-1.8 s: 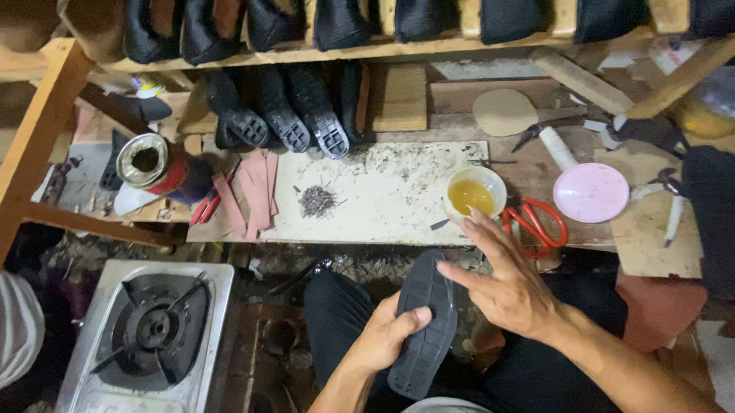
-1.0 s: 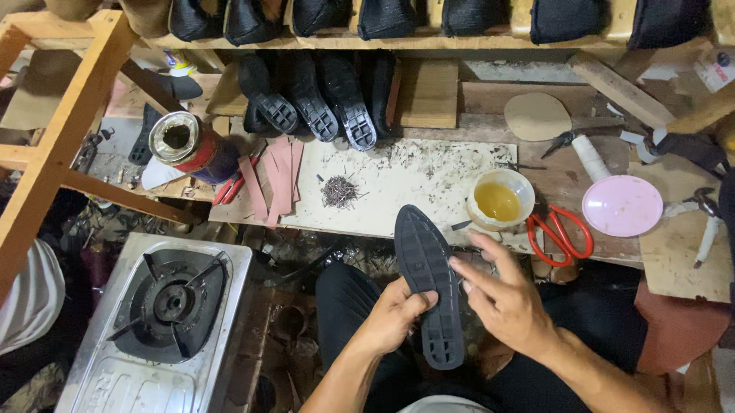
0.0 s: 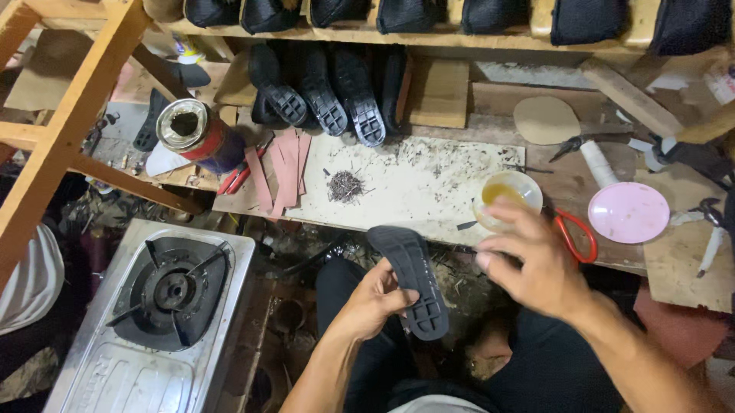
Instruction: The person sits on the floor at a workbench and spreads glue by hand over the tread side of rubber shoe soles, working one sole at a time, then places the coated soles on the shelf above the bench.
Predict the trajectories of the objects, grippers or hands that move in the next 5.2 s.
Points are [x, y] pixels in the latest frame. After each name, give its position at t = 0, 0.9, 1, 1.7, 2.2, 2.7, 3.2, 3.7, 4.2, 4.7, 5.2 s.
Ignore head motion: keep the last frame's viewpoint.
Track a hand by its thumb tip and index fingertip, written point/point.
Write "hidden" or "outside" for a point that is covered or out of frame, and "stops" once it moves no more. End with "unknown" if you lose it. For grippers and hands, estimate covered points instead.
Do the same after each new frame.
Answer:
black rubber shoe sole: [412, 279] [411, 243] [405, 245] [443, 294] [426, 290] [443, 306] [440, 284] [444, 294] [441, 276] [425, 242] [432, 258]
left hand: [415, 296]/[417, 264] [429, 262]/[418, 235] [436, 272]/[421, 242] [445, 300]/[448, 269] [419, 290]/[430, 252] [438, 304]/[456, 259] [439, 278]/[440, 259] [440, 306]/[448, 261] [440, 299]/[445, 247] [430, 270]/[421, 225] [427, 306]/[435, 256]
right hand: [485, 263]/[484, 250] [468, 306]/[447, 297] [469, 293]/[467, 264] [471, 231]/[477, 205] [498, 235]/[503, 248] [502, 258]/[473, 237] [475, 300]/[465, 283] [480, 293]/[456, 262] [484, 290]/[459, 269] [482, 293]/[455, 289] [475, 287]/[472, 229]

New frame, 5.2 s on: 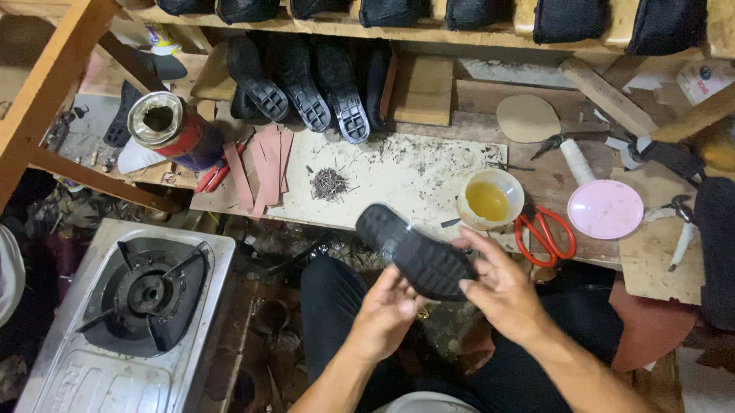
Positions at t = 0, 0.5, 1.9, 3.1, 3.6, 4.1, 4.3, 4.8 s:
black rubber shoe sole: [417, 255] [399, 311] [397, 302] [421, 263] [411, 254] [400, 271] [400, 281] [407, 285]
left hand: [413, 303]/[420, 253] [351, 276]/[412, 258] [354, 260]/[404, 252] [363, 231]/[428, 211] [366, 232]/[416, 219] [347, 253]/[401, 233] [352, 258]/[405, 240] [343, 259]/[411, 235]
right hand: [460, 283]/[457, 226] [462, 228]/[474, 185] [486, 232]/[494, 220] [426, 332]/[416, 299] [425, 328]/[417, 295] [491, 230]/[503, 217] [490, 232]/[498, 220] [432, 328]/[422, 302]

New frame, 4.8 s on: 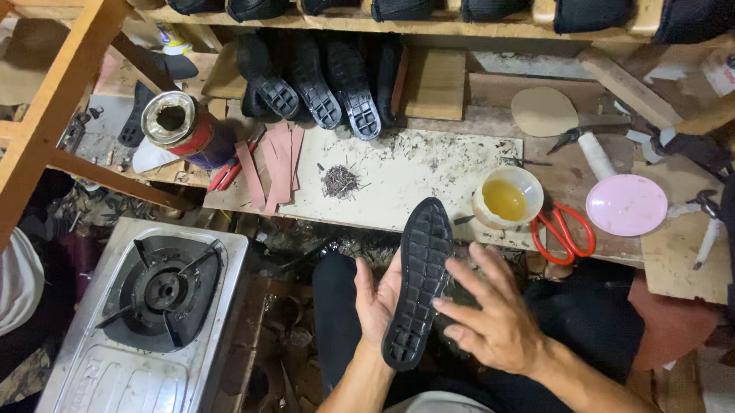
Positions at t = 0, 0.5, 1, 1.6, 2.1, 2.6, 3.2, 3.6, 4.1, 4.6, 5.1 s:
black rubber shoe sole: [419, 283] [418, 280] [404, 247] [384, 65] stops
left hand: [355, 257]/[423, 233] [346, 259]/[411, 224] [340, 264]/[372, 213] [355, 290]/[361, 274] [359, 282]/[363, 271] [361, 282]/[368, 274] [383, 305]/[399, 246] outside/[571, 335] [535, 382]/[572, 345] [558, 395]/[580, 354] [582, 346]/[579, 328]
right hand: [445, 327]/[435, 300] [444, 332]/[433, 301] [434, 319]/[447, 257] [429, 85]/[455, 39] [371, 88]/[390, 36] [444, 229]/[438, 206] [568, 273]/[487, 230] [654, 332]/[585, 235] [708, 348]/[649, 235] [728, 333]/[625, 229] [641, 320]/[543, 248]

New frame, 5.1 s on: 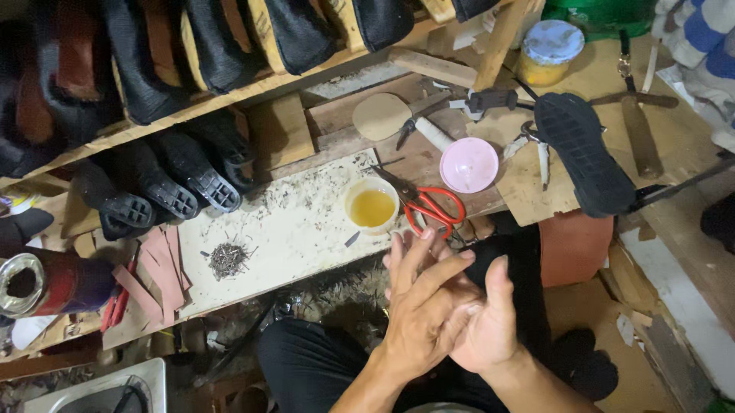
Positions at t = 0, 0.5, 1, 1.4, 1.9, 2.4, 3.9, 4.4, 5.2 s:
left hand: [480, 306]/[471, 292] [350, 282]/[361, 290] [387, 320]/[393, 331] [413, 317]/[413, 295] [387, 311]/[417, 313] [384, 315]/[406, 292] [365, 316]/[379, 307] [496, 342]/[495, 326] [443, 358]/[442, 350]
right hand: [512, 260]/[421, 234] [532, 261]/[453, 227] [530, 258]/[457, 225] [507, 272]/[438, 234] [486, 303]/[449, 249] [478, 306]/[442, 250] [447, 315]/[434, 292] [541, 362]/[553, 343] [535, 351]/[588, 343]

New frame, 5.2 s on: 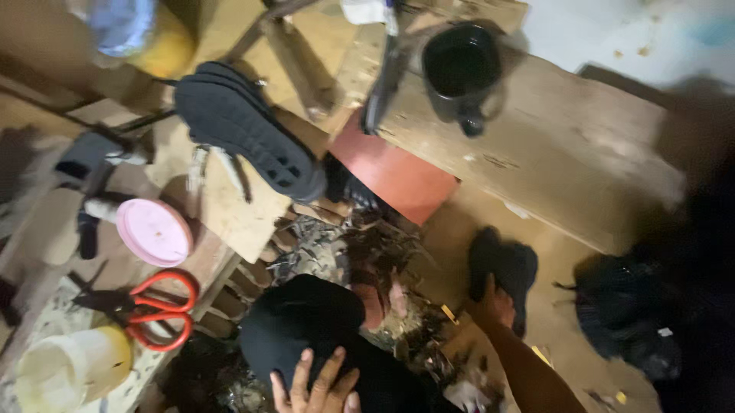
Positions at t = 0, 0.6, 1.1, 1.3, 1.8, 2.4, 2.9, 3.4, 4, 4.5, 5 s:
black rubber shoe sole: [486, 267] [481, 270] [463, 282] [465, 282] [324, 376] outside [114, 394] outside outside outside outside
black rubber shoe sole: [517, 281] [513, 276] [503, 274] [503, 284] [318, 373] outside [113, 408] outside stops
left hand: [356, 384]/[355, 374] [376, 363]/[370, 348] [397, 341]/[395, 341] [410, 347]/[401, 335] outside/[347, 371] outside/[91, 402] [151, 389]/[93, 402] outside outside outside outside
right hand: [448, 291]/[488, 246] [449, 285]/[489, 244] [454, 295]/[475, 234] [452, 297]/[468, 231] [378, 376]/[352, 325] outside/[300, 372] outside/[306, 373] outside/[313, 380] outside/[307, 388] [182, 359]/[152, 324] outside/[100, 389]

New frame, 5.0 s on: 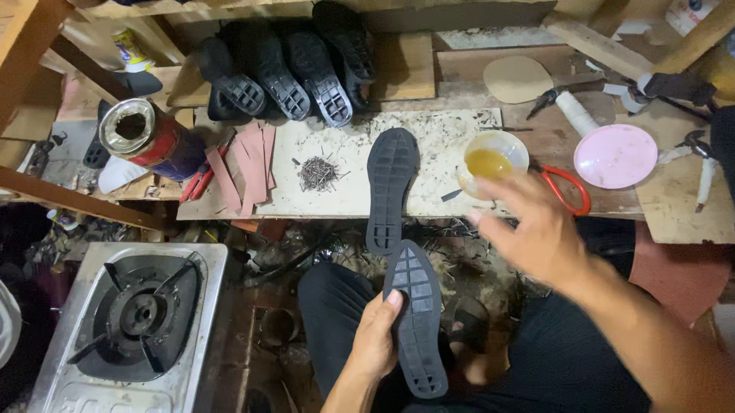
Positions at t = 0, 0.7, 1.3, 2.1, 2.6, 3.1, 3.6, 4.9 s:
black rubber shoe sole: [416, 319] [419, 325] [422, 330] [446, 323] [427, 302] [423, 298] [405, 297] [414, 261]
left hand: [396, 292]/[420, 287] [407, 308]/[426, 303] [413, 304]/[429, 294] [438, 297]/[455, 287] [411, 268]/[425, 260] [423, 316]/[432, 293] [409, 320]/[408, 276] [439, 305]/[416, 258]
right hand: [472, 222]/[474, 181] [476, 183]/[485, 149] [497, 207]/[508, 213] [491, 290]/[470, 272] [476, 331]/[460, 327] [477, 234]/[480, 198] [481, 195]/[496, 185] [471, 316]/[476, 273]

